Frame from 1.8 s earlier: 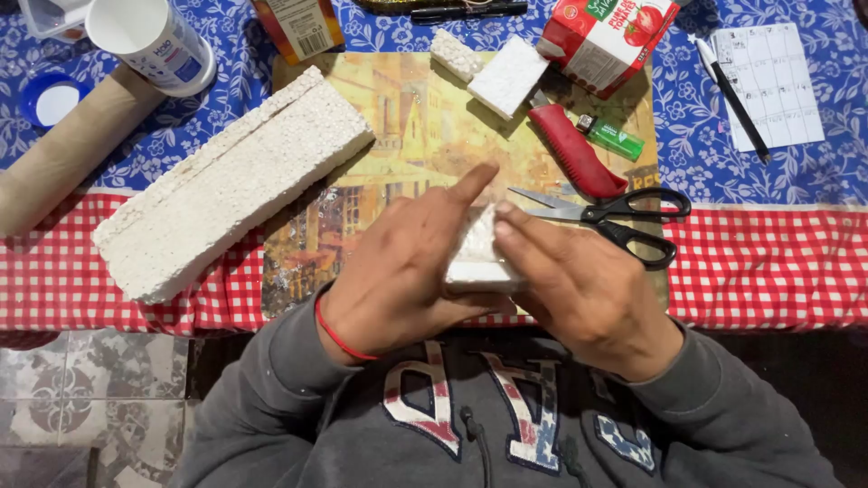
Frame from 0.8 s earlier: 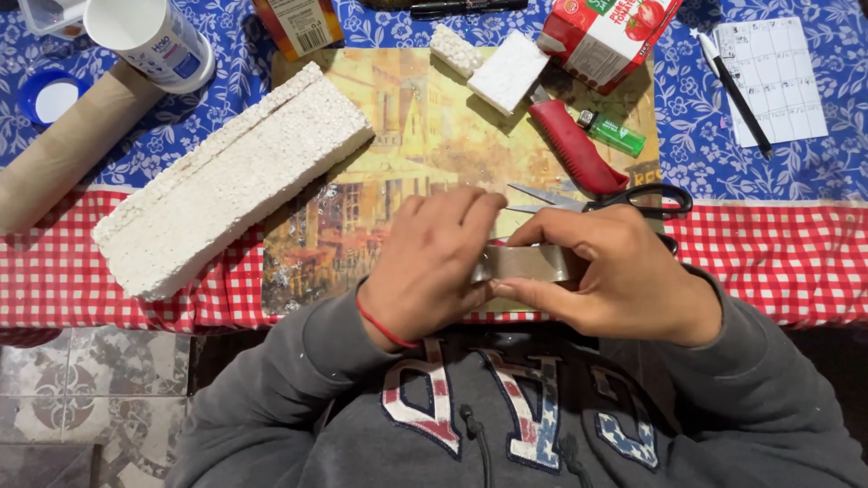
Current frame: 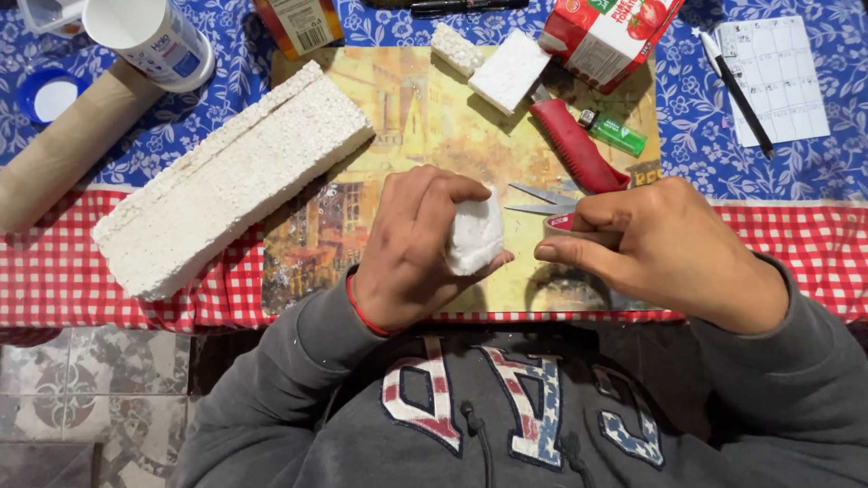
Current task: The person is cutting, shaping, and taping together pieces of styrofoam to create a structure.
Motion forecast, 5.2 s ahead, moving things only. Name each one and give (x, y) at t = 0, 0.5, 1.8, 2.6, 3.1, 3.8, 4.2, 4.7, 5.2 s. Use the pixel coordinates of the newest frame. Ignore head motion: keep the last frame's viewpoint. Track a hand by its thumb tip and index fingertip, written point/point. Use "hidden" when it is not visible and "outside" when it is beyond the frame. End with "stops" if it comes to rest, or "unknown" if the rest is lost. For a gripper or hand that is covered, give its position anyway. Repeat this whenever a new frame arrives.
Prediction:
small taped styrofoam block: (471, 233) (473, 247) (443, 241) (453, 236) (462, 232) (490, 236) (494, 253) (494, 273) (493, 273)
roll of clear tape: (586, 236) (564, 235) (543, 274) (531, 275) (520, 275) hidden hidden hidden (490, 331)
left hand: (504, 256)/(482, 194) (517, 286)/(484, 205) (443, 234)/(433, 216) (450, 225)/(445, 210) (428, 209)/(441, 189) (534, 262)/(475, 172) (524, 232)/(490, 206) (471, 322)/(515, 220) (460, 302)/(514, 241)
right hand: (541, 254)/(586, 243) (535, 256)/(575, 247) (542, 274)/(546, 294) (503, 269)/(520, 306) (491, 272)/(472, 264) (493, 286)/(510, 201) (479, 312)/(491, 224) (482, 320)/(468, 259) (473, 317)/(453, 252)

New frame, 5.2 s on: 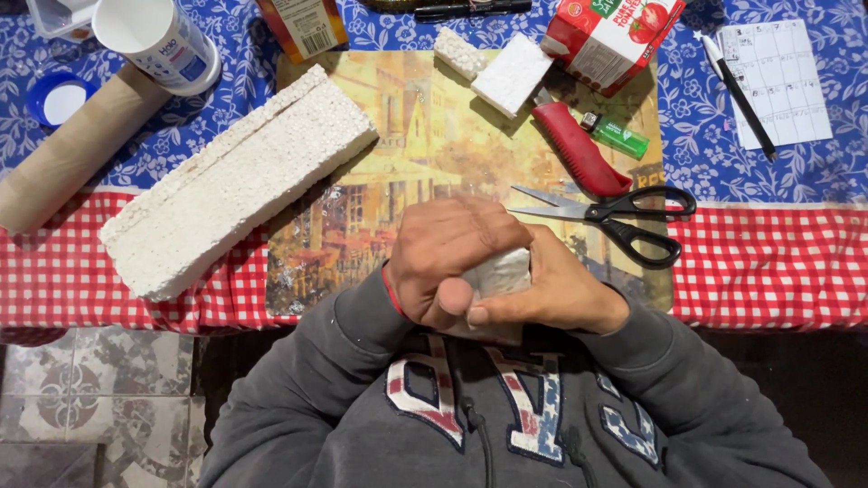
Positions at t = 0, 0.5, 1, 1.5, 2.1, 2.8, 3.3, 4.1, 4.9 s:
small taped styrofoam block: (498, 271) (498, 264) (511, 243) (502, 250) (461, 252) (459, 244) (460, 224) (466, 260) (461, 242)
roll of clear tape: (494, 329) (484, 338) (510, 319) (532, 336) (552, 307) (563, 267) (544, 348) (559, 302) (571, 299)
left hand: (466, 299)/(519, 240) (457, 306)/(523, 220) (510, 298)/(523, 208) (481, 307)/(501, 156) (468, 298)/(478, 209) (493, 294)/(485, 199) (500, 260)/(465, 179) (487, 329)/(508, 225) (497, 287)/(484, 189)
right hand: (477, 316)/(456, 250) (475, 308)/(461, 240) (524, 259)/(483, 203) (546, 235)/(470, 220) (544, 199)/(483, 266) (529, 320)/(560, 305) (533, 428)/(590, 393) (577, 379)/(612, 345) (579, 370)/(627, 339)

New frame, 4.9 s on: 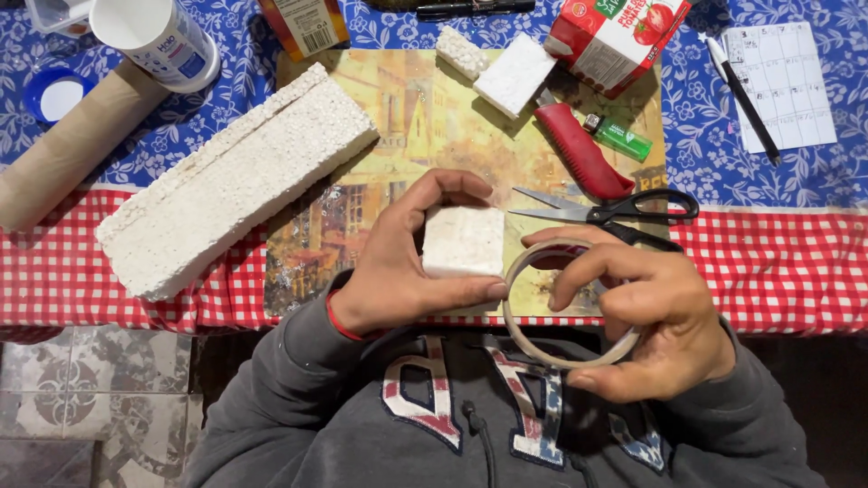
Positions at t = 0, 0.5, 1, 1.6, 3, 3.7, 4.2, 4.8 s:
small taped styrofoam block: (462, 244) (464, 241) (479, 245) (475, 236) (483, 232) (470, 244) (433, 189) (460, 157)
roll of clear tape: (572, 302) (567, 360) (540, 380) (553, 375) (542, 271) (547, 231) (511, 215) (508, 227)
black-handled scissors: (606, 216) (606, 216) (606, 216) (606, 216) (606, 216) (606, 216) (607, 216) (652, 231)
left hand: (499, 290)/(487, 192) (506, 298)/(477, 172) (504, 324)/(498, 197) (510, 306)/(496, 185) (486, 278)/(480, 201) (487, 270)/(479, 206) (456, 215)/(474, 184) (453, 198)/(492, 194)
right hand: (580, 374)/(629, 343) (596, 438)/(634, 364) (566, 459)/(588, 371) (578, 455)/(603, 371) (529, 309)/(548, 250) (563, 219)/(559, 188) (618, 234)/(630, 185) (705, 274)/(683, 227)

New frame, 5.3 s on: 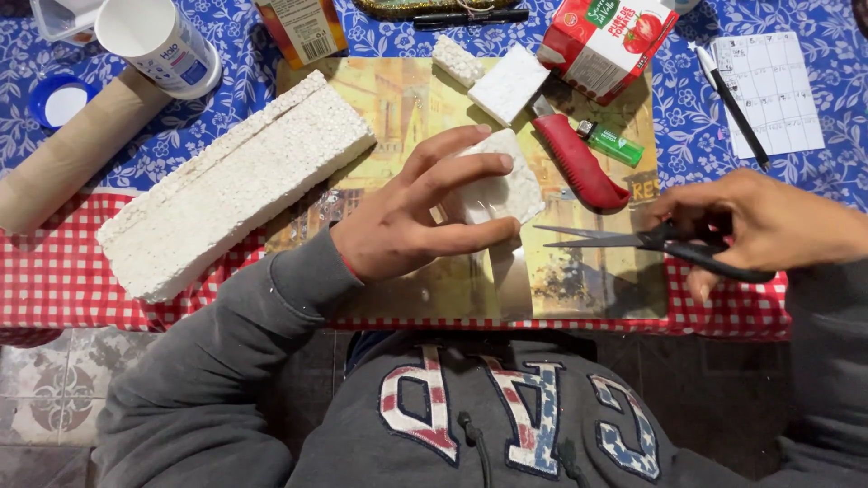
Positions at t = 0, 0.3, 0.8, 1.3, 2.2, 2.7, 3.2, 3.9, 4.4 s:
small taped styrofoam block: (496, 184) (495, 188) (506, 199) (508, 200) (479, 202) (492, 153) (530, 146) (510, 180) (490, 210)
roll of clear tape: (506, 268) (515, 280) (502, 303) (498, 301) (551, 311) stops
black-handled scissors: (648, 240) (635, 230) (603, 243) (576, 244) (622, 232) (711, 227) stops
left hand: (467, 229)/(511, 231) (468, 240)/(515, 236) (472, 250)/(519, 247) (480, 254)/(521, 249) (478, 254)/(478, 192) (507, 174)/(491, 114) (495, 183)/(521, 62) (436, 211)/(487, 120) (452, 243)/(484, 147)
right hand: (684, 303)/(633, 218) (678, 279)/(623, 212) (663, 288)/(599, 230) (615, 269)/(559, 227) (674, 247)/(683, 205) (511, 220)/(520, 82) (550, 162)/(556, 78) (549, 186)/(536, 112) (549, 216)/(512, 160)

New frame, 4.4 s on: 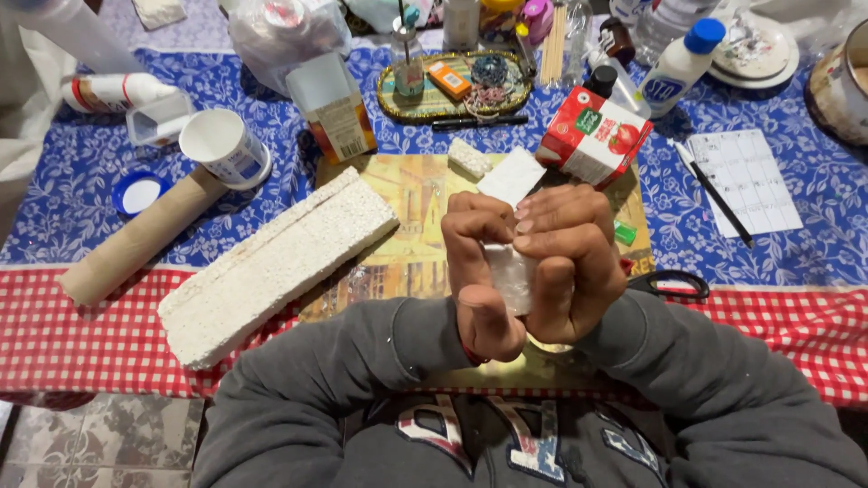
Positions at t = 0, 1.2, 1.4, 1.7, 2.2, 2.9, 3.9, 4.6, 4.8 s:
small taped styrofoam block: (511, 275) (567, 287) (553, 290) (560, 287) (538, 297) (541, 295) (536, 288) (537, 251) (565, 244)
left hand: (485, 297)/(504, 232) (532, 229)/(565, 210) (539, 214)/(570, 246) (540, 216)/(573, 206) (512, 238)/(585, 219) (480, 245)/(554, 204) (490, 309)/(569, 226) (447, 226)/(493, 154) (542, 213)/(571, 188)
right hand: (554, 276)/(525, 240) (660, 150)/(529, 144) (683, 176)/(550, 154) (671, 142)/(519, 158) (707, 241)/(539, 162) (695, 250)/(533, 174) (673, 136)/(567, 134) (646, 189)/(522, 159) (721, 304)/(617, 163)

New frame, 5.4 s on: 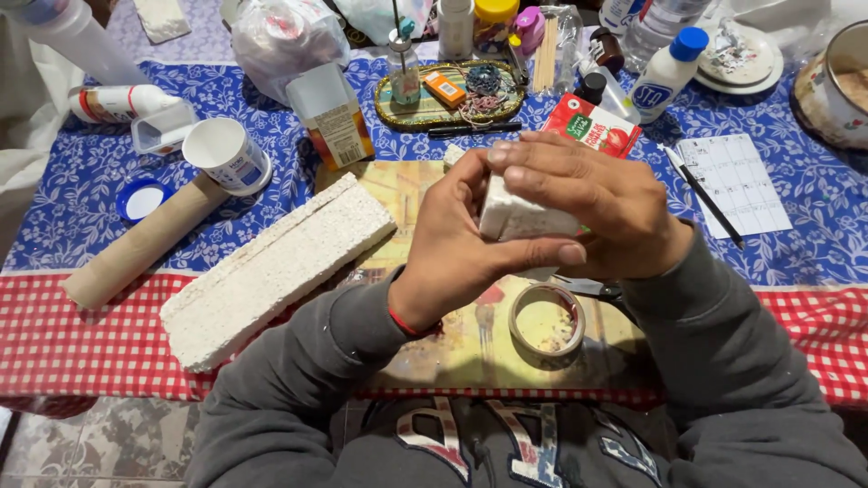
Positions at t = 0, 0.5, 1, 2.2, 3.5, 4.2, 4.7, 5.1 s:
small taped styrofoam block: (529, 210) (549, 231) (541, 224) (538, 199) (540, 213) (533, 225) (521, 222) (520, 234)
left hand: (568, 255)/(537, 171) (463, 142)/(549, 149) (514, 188)/(522, 182) (542, 215)/(523, 148) (534, 306)/(497, 130) (534, 258)/(560, 177) (552, 292)/(533, 191) (498, 276)/(509, 182)
right hand: (522, 251)/(515, 171) (510, 287)/(534, 188) (492, 245)/(530, 174) (516, 259)/(535, 122) (513, 244)/(500, 142) (518, 231)/(497, 173) (498, 232)/(497, 196) (487, 234)/(476, 196)

